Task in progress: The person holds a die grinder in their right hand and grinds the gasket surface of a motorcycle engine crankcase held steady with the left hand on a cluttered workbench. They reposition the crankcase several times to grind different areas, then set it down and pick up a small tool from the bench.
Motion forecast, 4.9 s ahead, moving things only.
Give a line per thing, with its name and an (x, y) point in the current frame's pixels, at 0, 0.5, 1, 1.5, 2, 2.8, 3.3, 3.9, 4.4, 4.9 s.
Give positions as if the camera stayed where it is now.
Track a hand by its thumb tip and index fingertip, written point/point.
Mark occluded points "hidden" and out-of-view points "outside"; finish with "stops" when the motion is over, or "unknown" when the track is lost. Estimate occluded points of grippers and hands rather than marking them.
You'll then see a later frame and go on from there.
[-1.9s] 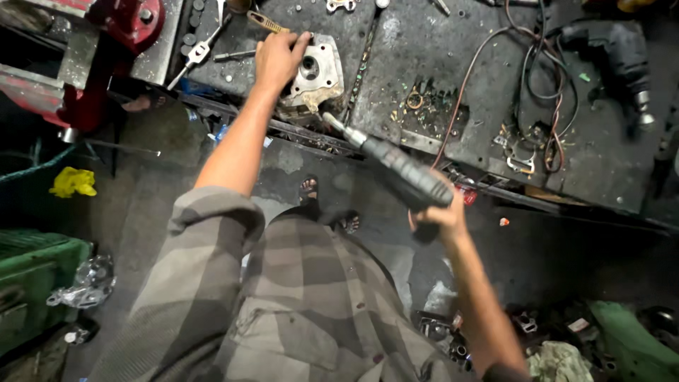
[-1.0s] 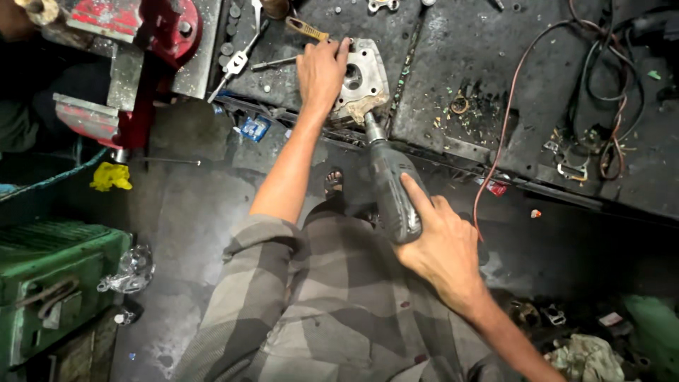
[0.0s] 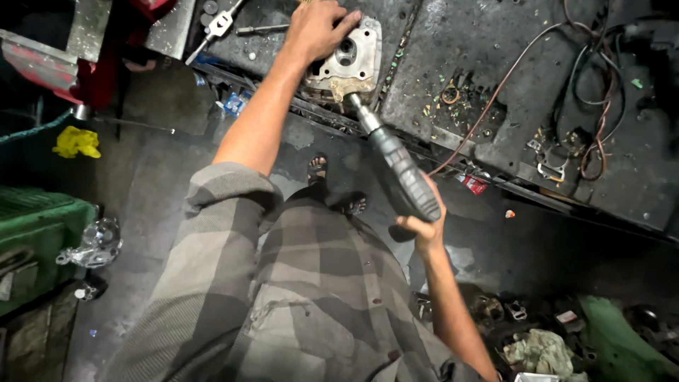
dark grey corded drill-style grinder: (401, 172) (435, 130) (412, 177) (439, 140) (427, 176) (371, 167) (386, 171) (341, 179) (346, 182) (352, 174)
silver metal engine casing: (348, 59) (350, 56) (348, 58) (346, 59) (338, 61) (331, 63) (331, 64) (330, 62) (334, 68) (335, 70)
left hand: (362, 13)/(343, 22) (364, 14)/(339, 28) (360, 20)/(336, 29) (356, 21)/(340, 23) (348, 21)/(326, 26) (334, 21)/(315, 30) (334, 23)/(309, 34) (334, 18)/(310, 25) (348, 31)/(329, 35) (349, 34)/(335, 31)
right hand: (407, 221)/(417, 172) (477, 179)/(461, 124) (423, 228)/(434, 180) (472, 182)/(452, 160) (442, 225)/(447, 175) (374, 224)/(389, 155) (386, 217)/(406, 165) (332, 208)/(362, 182) (344, 214)/(370, 182) (367, 173)/(358, 158)

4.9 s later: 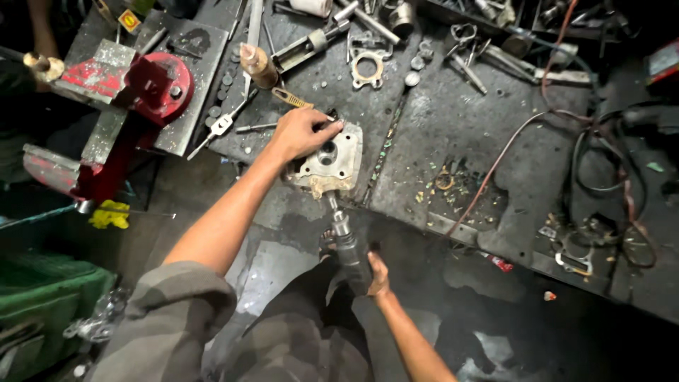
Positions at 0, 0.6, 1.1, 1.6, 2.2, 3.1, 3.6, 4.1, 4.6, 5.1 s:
dark grey corded drill-style grinder: (351, 257) (354, 265) (361, 270) (409, 259) (405, 304) (414, 265) (393, 284) (392, 286) (378, 275) (363, 262)
left hand: (340, 128)/(329, 125) (343, 126)/(326, 128) (348, 127)/(333, 122) (351, 130)/(334, 125) (345, 119)/(327, 124) (340, 119)/(322, 128) (337, 113)/(318, 125) stops
right hand: (366, 257)/(358, 239) (347, 296)/(371, 257) (364, 317)/(382, 265) (432, 321)/(422, 248) (421, 378)/(427, 300) (434, 330)/(428, 245) (388, 342)/(410, 281) (394, 346)/(415, 286) (378, 330)/(399, 274) (361, 310)/(385, 263)

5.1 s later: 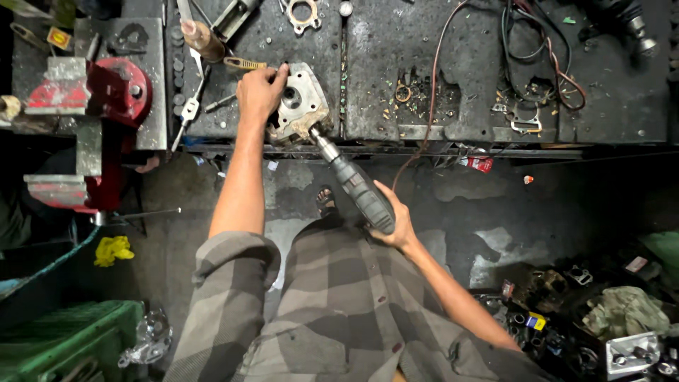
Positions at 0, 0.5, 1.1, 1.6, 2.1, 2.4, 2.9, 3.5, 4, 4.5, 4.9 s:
dark grey corded drill-style grinder: (359, 189) (372, 202) (372, 196) (386, 182) (386, 180) (390, 177) (385, 181) (374, 184) (351, 173) (330, 175) (335, 180)
silver metal engine casing: (295, 103) (297, 104) (297, 102) (296, 99) (294, 101) (294, 101) (295, 100) (295, 99) (274, 89) (271, 92) (270, 93)
right hand: (370, 228)/(377, 183) (381, 239)/(389, 193) (386, 238)/(390, 189) (410, 223)/(398, 175) (414, 221)/(397, 199) (415, 219)/(398, 206) (410, 218)/(387, 199) (392, 219)/(379, 221) (361, 220)/(366, 178) (339, 221)/(350, 174) (345, 226)/(357, 178)

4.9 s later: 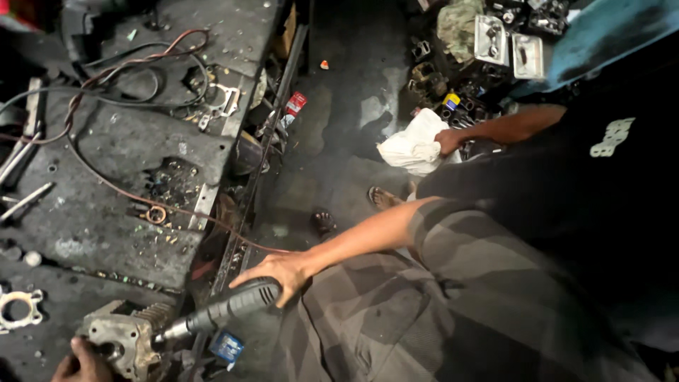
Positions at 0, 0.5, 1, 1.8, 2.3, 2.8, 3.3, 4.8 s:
dark grey corded drill-style grinder: (225, 311) (201, 274) (223, 314) (205, 311) (260, 286) (260, 282) (260, 282) (240, 270)
silver metal engine casing: (123, 340) (130, 344) (131, 340) hidden hidden hidden (140, 326) (141, 325)
right hand: (281, 306)/(232, 284) (248, 250)/(213, 254) (273, 313)/(224, 293) (266, 306)/(206, 290) (296, 286)/(240, 284) (301, 279)/(244, 278) (296, 279)/(254, 262) (286, 258)/(231, 251)

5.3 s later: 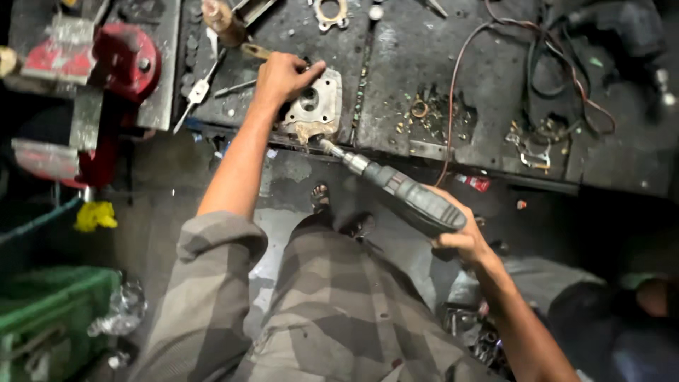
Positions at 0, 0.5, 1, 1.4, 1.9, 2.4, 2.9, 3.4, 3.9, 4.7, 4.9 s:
dark grey corded drill-style grinder: (412, 196) (389, 209) (373, 219) (369, 217) (386, 204) (381, 196) (371, 186) (385, 184) (357, 206) (394, 202) (379, 198)
left hand: (322, 66)/(303, 75) (315, 65)/(297, 78) (316, 66)/(298, 82) (312, 65)/(296, 79) (310, 61)/(296, 74) (312, 58)/(293, 70) (308, 51)/(289, 68) (307, 62)/(292, 69) (306, 67)/(292, 78) (314, 72)/(294, 74) (315, 72)/(292, 77)
right hand: (440, 244)/(422, 190) (406, 258)/(406, 204) (379, 260)/(393, 211) (376, 258)/(390, 212) (406, 249)/(400, 198) (406, 242)/(388, 218) (383, 226)/(373, 214) (394, 226)/(378, 217) (345, 241)/(374, 204) (400, 246)/(409, 198) (392, 242)/(398, 195)

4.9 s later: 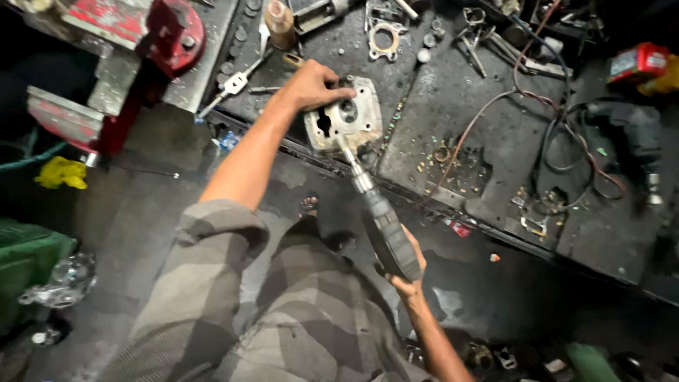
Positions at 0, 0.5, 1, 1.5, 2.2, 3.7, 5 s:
dark grey corded drill-style grinder: (384, 229) (417, 245) (397, 225) (459, 192) (490, 214) (461, 193) (455, 271)
silver metal engine casing: (344, 116) (345, 119) (344, 120) (345, 121) (397, 120) (406, 132) (410, 131)
left hand: (354, 94)/(328, 92) (354, 97)/(330, 93) (354, 100)/(326, 94) (351, 110)/(330, 97) (382, 115)/(372, 115) (384, 153)/(394, 87) (411, 166)/(370, 131)
right hand: (390, 276)/(402, 230) (412, 292)/(419, 261) (403, 270)/(413, 229) (496, 225)/(472, 187) (469, 269)/(516, 229) (467, 244)/(484, 186) (444, 322)/(469, 279)

